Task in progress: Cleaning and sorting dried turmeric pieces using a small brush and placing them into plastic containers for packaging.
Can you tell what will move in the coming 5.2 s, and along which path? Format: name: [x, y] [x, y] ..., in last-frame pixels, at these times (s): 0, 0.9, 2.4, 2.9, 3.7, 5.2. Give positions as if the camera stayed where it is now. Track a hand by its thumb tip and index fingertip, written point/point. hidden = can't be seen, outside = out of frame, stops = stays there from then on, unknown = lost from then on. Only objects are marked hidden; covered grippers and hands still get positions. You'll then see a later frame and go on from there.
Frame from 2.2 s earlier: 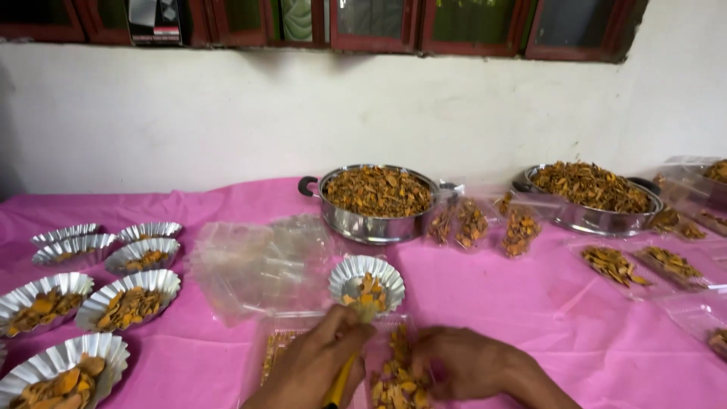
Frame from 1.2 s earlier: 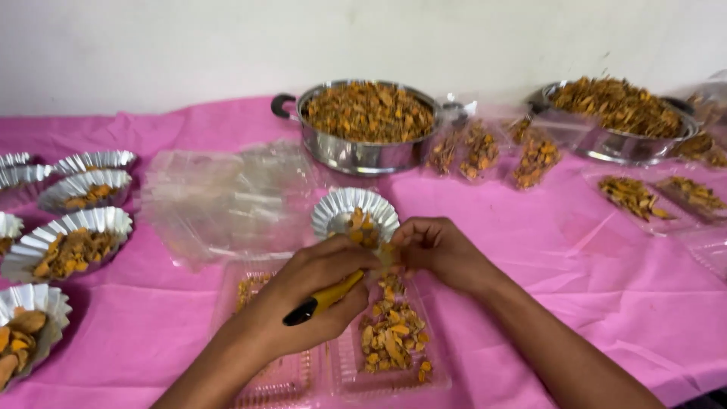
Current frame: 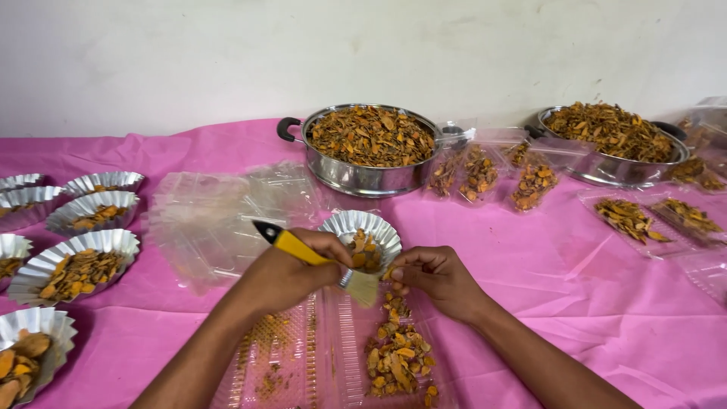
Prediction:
small brush with yellow and black handle: [315, 259] [315, 260] [342, 305] [331, 298] [314, 297] [321, 294]
dried turmeric slice: hidden hidden [394, 294] [392, 274] [380, 277] hidden
left hand: [340, 275]/[355, 267] [341, 274]/[354, 267] [357, 307]/[354, 308] [356, 281]/[363, 277] [340, 286]/[341, 290] [345, 292]/[352, 289]
right hand: [395, 274]/[387, 269] [410, 320]/[401, 319] [398, 301]/[391, 297] [396, 271]/[395, 271] [393, 281]/[389, 276] [404, 372]/[400, 363]

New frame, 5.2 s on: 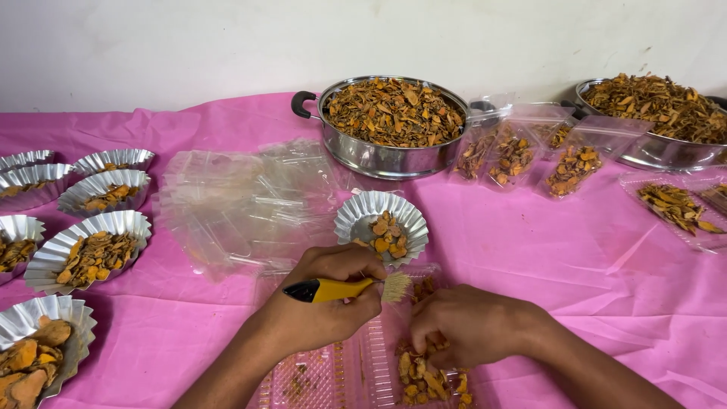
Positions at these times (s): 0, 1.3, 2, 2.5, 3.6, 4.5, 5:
small brush with yellow and black handle: [346, 290] [357, 309] [326, 270] [312, 260] [340, 292] [318, 272] [323, 276]
left hand: [373, 288]/[380, 286] [371, 304]/[363, 308] [359, 272]/[371, 275] [347, 256]/[360, 242] [365, 285]/[371, 286] [348, 270]/[363, 271] [352, 278]/[359, 281]
right hand: [432, 367]/[426, 359] [414, 270]/[411, 259] [416, 270]/[407, 265] [408, 241]/[402, 214] [412, 279]/[408, 281] [411, 260]/[401, 257] [448, 318]/[447, 318]

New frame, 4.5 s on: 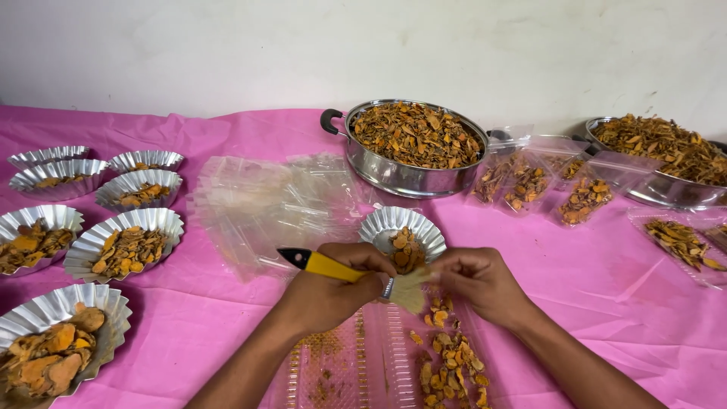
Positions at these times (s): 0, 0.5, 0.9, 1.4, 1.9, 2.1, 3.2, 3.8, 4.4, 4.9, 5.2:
small brush with yellow and black handle: [350, 275] [354, 279] [353, 283] [359, 297] [369, 304] [382, 306] [357, 292] [354, 305] [373, 321] [369, 307] [356, 290]
small dried turmeric piece: hidden hidden hidden [440, 309] [424, 294] [428, 294] hidden hidden hidden hidden hidden
dried turmeric slice: hidden hidden hidden hidden hidden hidden hidden [423, 293] [420, 287] [423, 274] [424, 274]
left hand: [378, 275]/[393, 277] [381, 283]/[387, 286] [384, 285]/[394, 288] [380, 301]/[378, 305] [392, 302]/[385, 303] [398, 307]/[391, 307] [384, 286]/[388, 286] [389, 290]/[403, 287] [391, 292]/[400, 299] [391, 294]/[387, 302] [384, 285]/[385, 296]
right hand: [432, 272]/[423, 268] [465, 330]/[464, 330] [470, 363]/[472, 351] [452, 319]/[454, 328] [427, 301]/[438, 315] [431, 299]/[439, 313] [433, 365]/[433, 362] [424, 297]/[419, 298] [417, 290]/[416, 293] [427, 276]/[423, 278] [425, 283]/[424, 283]

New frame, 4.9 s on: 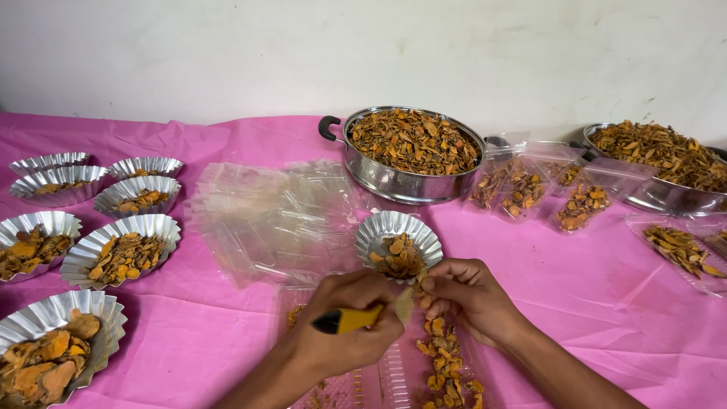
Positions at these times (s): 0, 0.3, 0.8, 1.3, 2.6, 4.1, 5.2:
small brush with yellow and black handle: [363, 318] [351, 301] [350, 295] [340, 301] [333, 292] [359, 317] [342, 298]
dried turmeric slice: hidden hidden hidden hidden hidden [420, 313] [423, 291]
left hand: [385, 305]/[381, 313] [379, 296]/[380, 306] [383, 291]/[385, 302] [372, 288]/[376, 293] [362, 281]/[368, 287] [388, 308]/[392, 310] [373, 289]/[378, 295]
right hand: [424, 286]/[420, 288] [422, 292]/[421, 293] [417, 293]/[412, 280] [418, 291]/[409, 285] [422, 257]/[422, 219] [422, 317]/[422, 318] [424, 293]/[417, 289]

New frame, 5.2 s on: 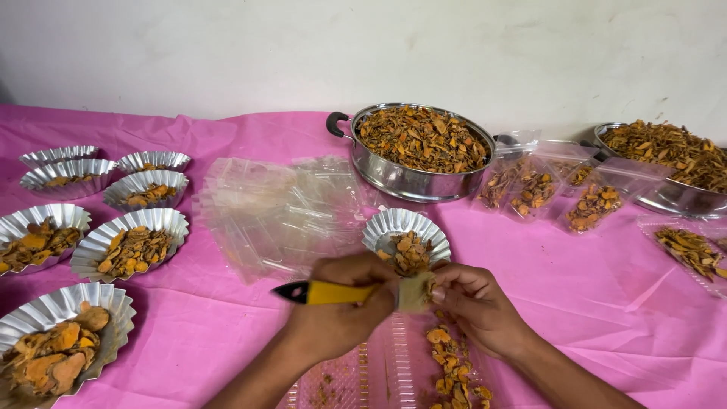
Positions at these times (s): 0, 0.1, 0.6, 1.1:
small brush with yellow and black handle: [352, 294] [355, 295] [342, 276] [327, 363]
left hand: [383, 285]/[388, 291] [382, 296]/[379, 305] [372, 267]/[378, 262] [350, 346]/[371, 316]
right hand: [433, 291]/[426, 287] [436, 285]/[429, 284] [444, 252]/[445, 264] [418, 320]/[443, 245]

